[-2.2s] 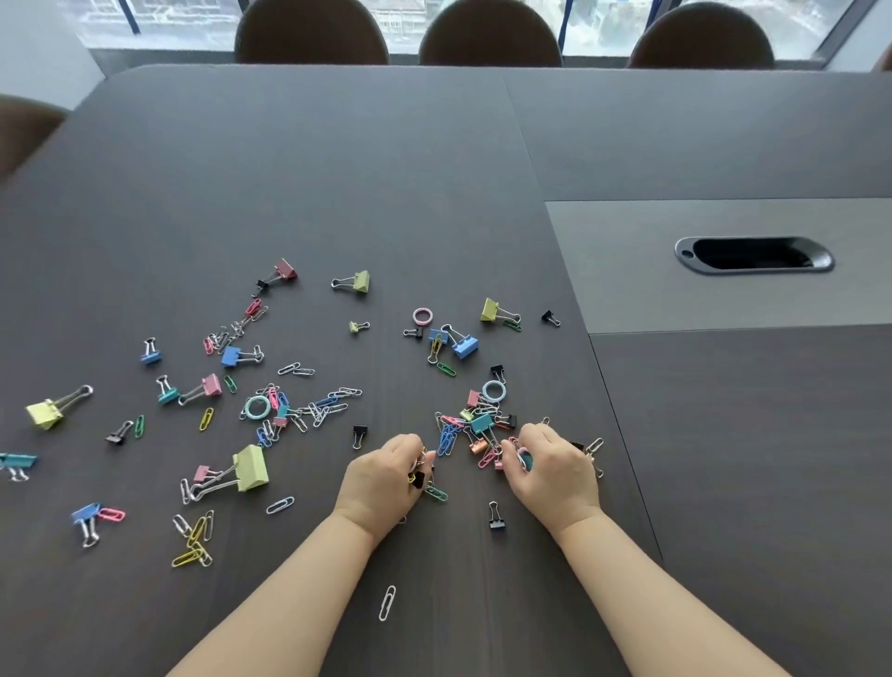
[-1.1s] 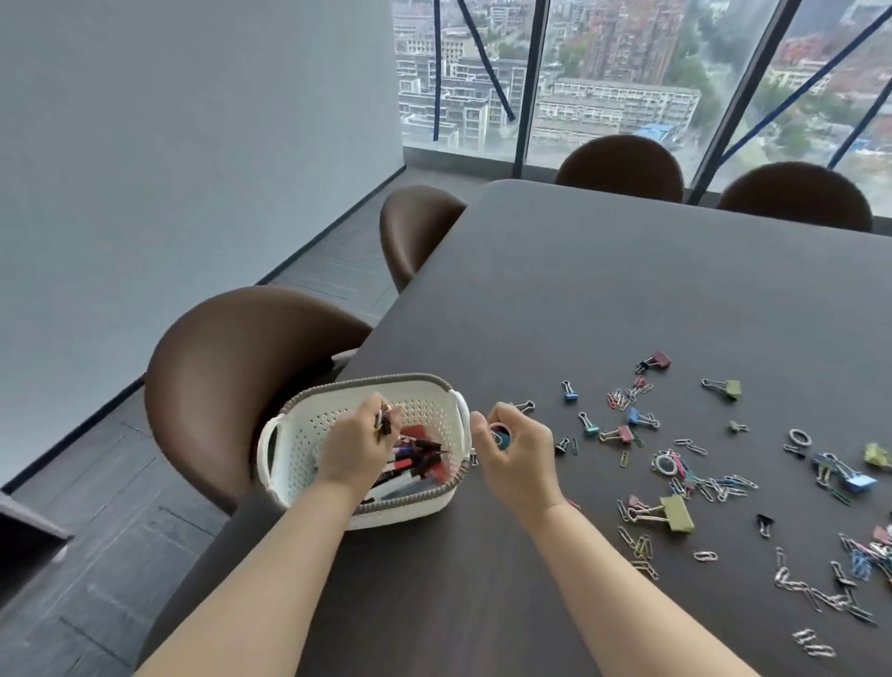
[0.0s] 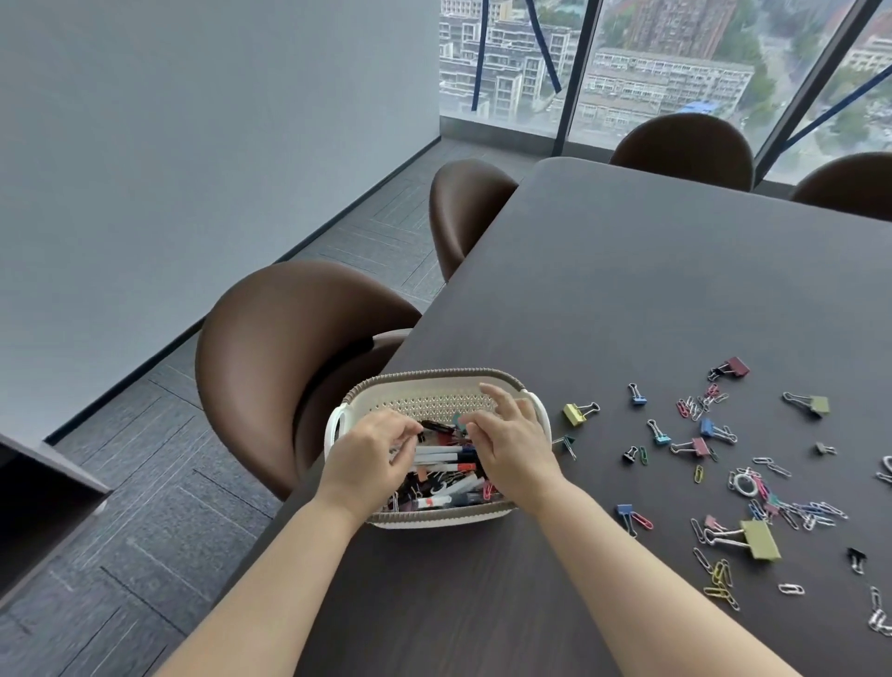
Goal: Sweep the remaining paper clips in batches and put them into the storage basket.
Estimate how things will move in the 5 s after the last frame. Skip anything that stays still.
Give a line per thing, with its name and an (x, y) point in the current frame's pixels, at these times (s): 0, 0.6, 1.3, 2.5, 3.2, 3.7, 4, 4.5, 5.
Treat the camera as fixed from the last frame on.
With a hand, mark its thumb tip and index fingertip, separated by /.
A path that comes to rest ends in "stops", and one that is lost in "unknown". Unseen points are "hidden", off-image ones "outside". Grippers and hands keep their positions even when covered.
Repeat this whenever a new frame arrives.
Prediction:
bunch of clips with teal binder clip: hidden hidden hidden hidden (693, 510) (697, 474) (706, 484) (699, 490) (691, 501)
bunch of clips with large yellow binder clip: (758, 540) (758, 540) (758, 540) (758, 540) (758, 540) (739, 505) (762, 522) (771, 519) (803, 543)
left hand: (413, 438)/(419, 432) (609, 480)/(606, 457) (663, 489)/(630, 434) (694, 412)/(684, 395) (718, 584)/(679, 488) (695, 499)/(716, 445) (724, 507)/(712, 474) (712, 496)/(683, 483) (694, 520)/(687, 498)
right hand: (467, 421)/(459, 417) (684, 510)/(678, 475) (723, 506)/(733, 481) (705, 414)/(694, 388) (758, 615)/(800, 550) (722, 502)/(724, 453) (745, 507)/(757, 495) (765, 510)/(782, 507) (789, 526)/(808, 527)

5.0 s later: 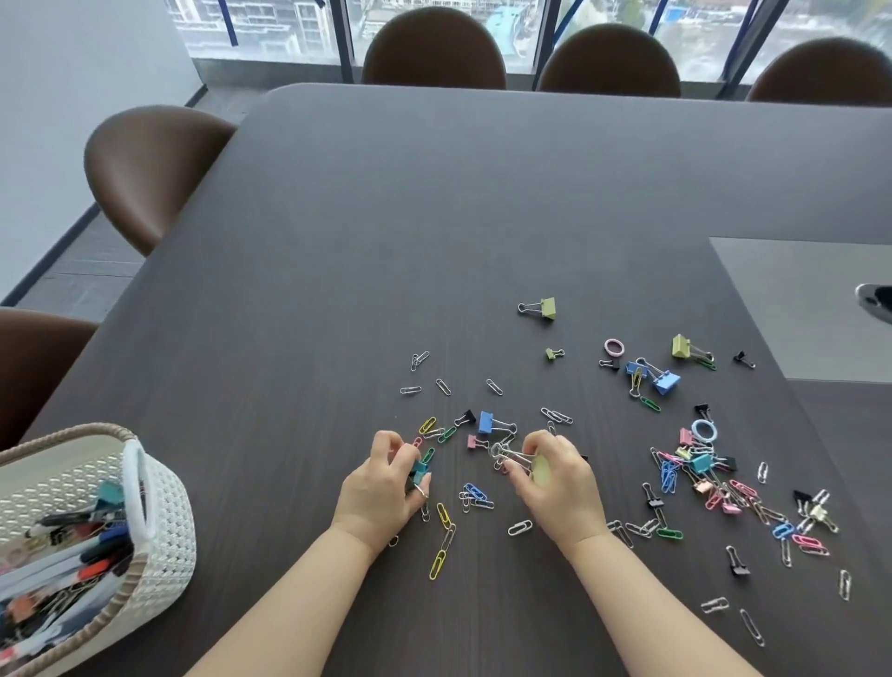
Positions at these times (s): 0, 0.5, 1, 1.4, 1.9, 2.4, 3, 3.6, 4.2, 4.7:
bunch of clips with teal binder clip: (420, 470) (167, 520) outside outside hidden hidden hidden hidden hidden hidden
bunch of clips with large yellow binder clip: (537, 465) (391, 458) (147, 490) (126, 488) (110, 513) (96, 536) stops
bunch of paper clips and small binder clips: hidden hidden hidden hidden hidden hidden hidden (564, 558) (608, 518) (594, 479)
left hand: (427, 490)/(412, 471) (197, 511)/(166, 499) outside outside outside outside (411, 557)/(371, 487) (624, 648)/(563, 546) (649, 531)/(597, 448) (621, 481)/(585, 435)
right hand: (509, 461)/(525, 455) (330, 479)/(349, 472) (11, 539)/(33, 518) outside outside (12, 555)/outside (534, 580)/(531, 531) (679, 672)/(715, 552) (740, 518)/(789, 487) (748, 485)/(807, 459)

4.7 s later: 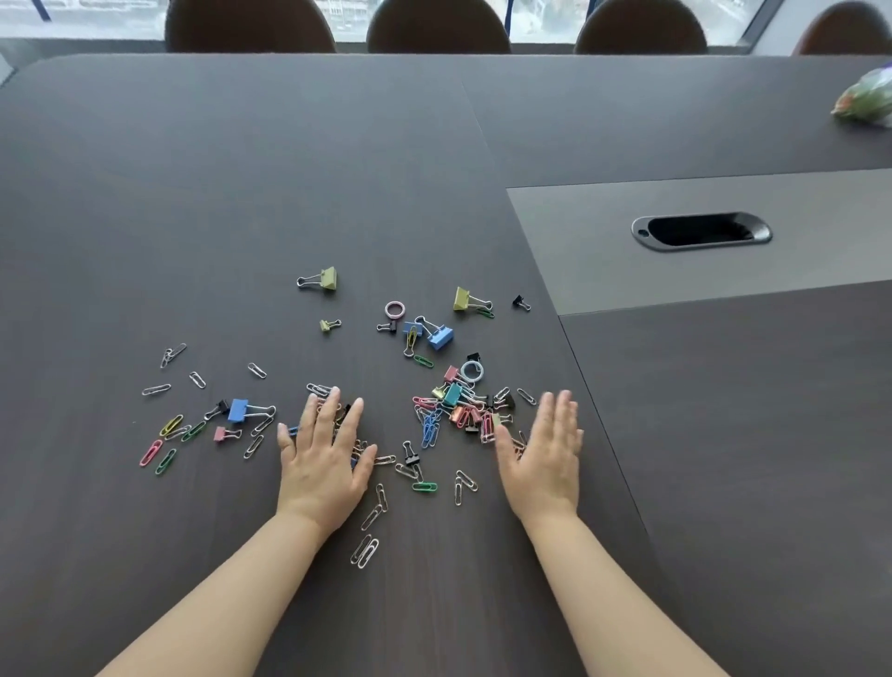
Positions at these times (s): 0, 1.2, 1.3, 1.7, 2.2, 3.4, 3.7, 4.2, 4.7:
bunch of paper clips and small binder clips: (355, 447) (353, 394) (353, 405) (355, 435) (364, 447) outside outside hidden hidden
bunch of clips with blue and pink binder clips: (463, 401) (435, 394) (439, 404) (435, 411) (432, 421) outside outside outside outside
left hand: (373, 444)/(356, 404) (360, 397)/(350, 363) (359, 409)/(353, 378) (386, 451)/(371, 412) (367, 443)/(352, 450) outside outside outside outside
right hand: (492, 424)/(552, 390) (421, 375)/(410, 351) (420, 408)/(417, 366) (414, 444)/(421, 392) (434, 421)/(435, 409) outside outside outside outside

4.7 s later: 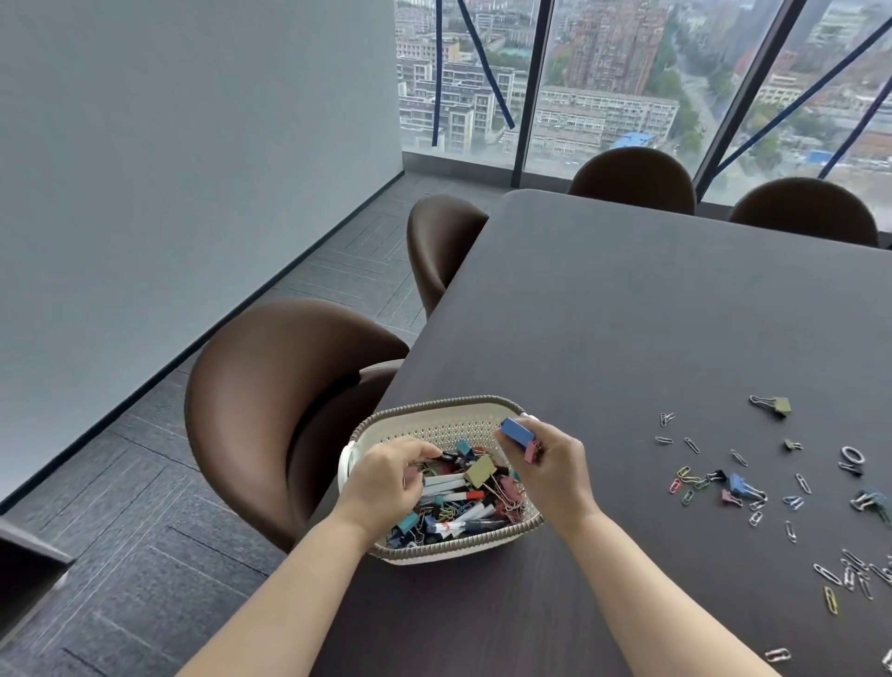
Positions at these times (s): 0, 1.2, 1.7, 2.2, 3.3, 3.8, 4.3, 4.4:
bunch of clips with blue and pink binder clips: (520, 436) (524, 490) hidden hidden hidden hidden hidden hidden
bunch of mixed colored clips: hidden outside outside outside (864, 548) (819, 503) (831, 514) (833, 513)
left hand: (418, 471)/(440, 453) (732, 612)/(688, 541) (818, 615)/(777, 546) (844, 557)/(769, 494) (826, 590)/(763, 490) (787, 496)/(761, 477) (793, 480)/(744, 492) (796, 477)/(744, 492)
right hand: (496, 437)/(496, 434) (813, 613)/(816, 584) outside outside (851, 561)/outside (828, 492)/(830, 485) (839, 496)/(857, 518) (838, 496)/(863, 522)

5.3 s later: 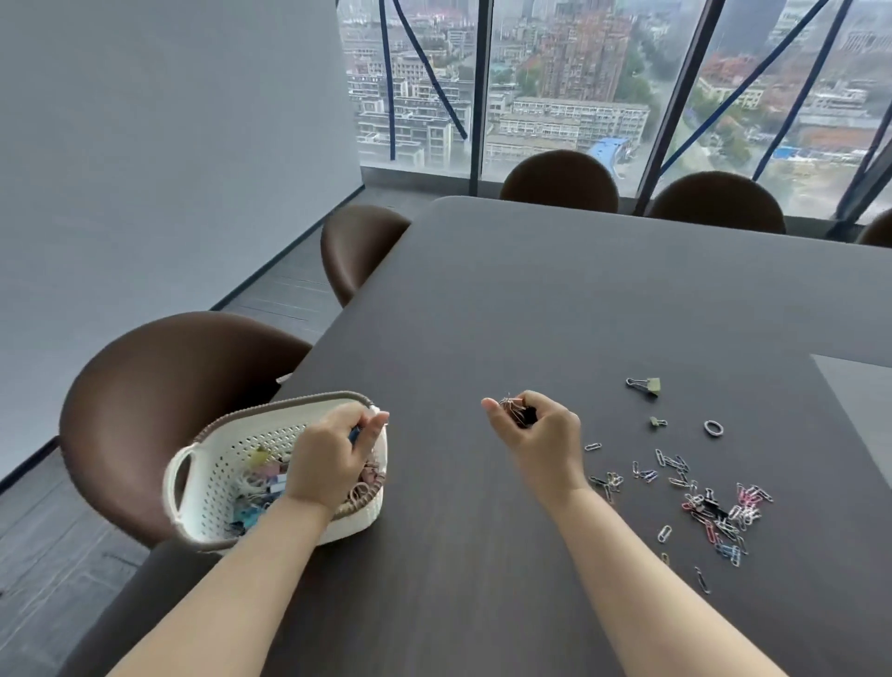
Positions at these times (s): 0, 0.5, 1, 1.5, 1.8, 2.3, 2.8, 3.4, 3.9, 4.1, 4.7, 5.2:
bunch of paper clips with blue binder clip: (358, 431) (267, 447) hidden hidden hidden hidden hidden hidden hidden hidden hidden hidden
bunch of mixed colored clips: (519, 410) (331, 405) (274, 424) hidden hidden hidden hidden hidden hidden hidden hidden hidden
bunch of paper clips with yellow-green binder clip: (651, 385) (651, 385) (651, 385) (651, 385) (651, 385) (651, 385) (648, 383) (665, 487) (682, 485) stops
bunch of paper clips with pink ring: (725, 516) (725, 516) (725, 516) (725, 516) (725, 516) (725, 516) (725, 516) (747, 491) (716, 504) (712, 509) (727, 509) (716, 510)
left hand: (383, 412)/(361, 440) (259, 437)/(288, 437) (221, 453)/(235, 458) (235, 456)/(240, 465) (286, 454)/(292, 463) (544, 467)/(539, 461) (571, 416)/(561, 387) (629, 484)/(618, 470) (662, 457)/(653, 436) (666, 483)/(658, 471) (674, 551)/(638, 471) (656, 501)/(687, 473)
right hand: (486, 400)/(521, 433) (330, 401)/(352, 429) (280, 423)/(287, 432) (328, 449)/(308, 427) (384, 441)/(382, 433) (629, 485)/(629, 463) (633, 399)/(645, 374) (676, 476)/(663, 472) (695, 438)/(698, 417) (707, 477)/(698, 455) (714, 529)/(743, 477) (686, 527)/(717, 486)

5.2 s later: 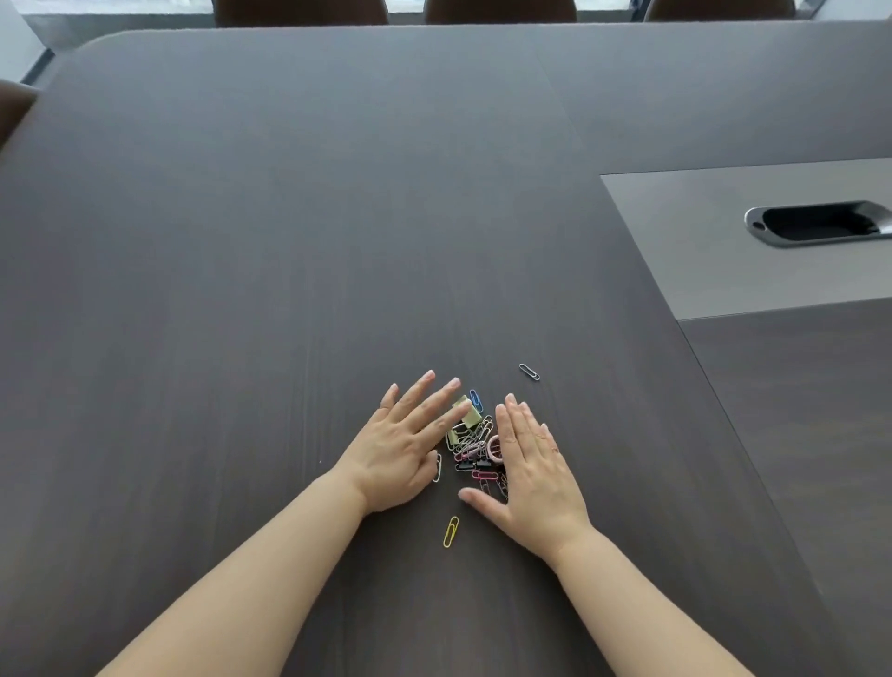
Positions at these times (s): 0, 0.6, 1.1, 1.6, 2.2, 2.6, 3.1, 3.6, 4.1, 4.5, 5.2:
bunch of paper clips with yellow-green binder clip: (467, 416) (432, 450) (426, 458) (323, 482) outside outside outside outside hidden hidden hidden
bunch of paper clips with pink ring: (492, 451) (495, 454) (501, 458) (480, 473) outside outside outside hidden hidden hidden hidden
small bunch of silver, green and yellow paper clips: hidden hidden hidden (368, 456) (368, 456) (368, 456) (368, 456) (368, 456) (368, 456) (368, 455) (421, 448)
small bunch of pink and silver paper clips: hidden hidden hidden (562, 471) (562, 471) (562, 471) (562, 471) (562, 471) (562, 471) (550, 479) (468, 465)
left hand: (434, 450)/(466, 397) (450, 451)/(427, 427) (446, 458)/(415, 454) (340, 469)/(326, 506) outside outside outside outside (162, 650)/(167, 560) (451, 563)/(383, 461) (425, 459)/(432, 443)
right hand: (460, 489)/(502, 400) (474, 455)/(493, 438) (490, 445)/(509, 461) (456, 453)/(482, 481) outside outside outside outside (348, 604)/(363, 516) (518, 564)/(589, 460) (479, 470)/(455, 439)

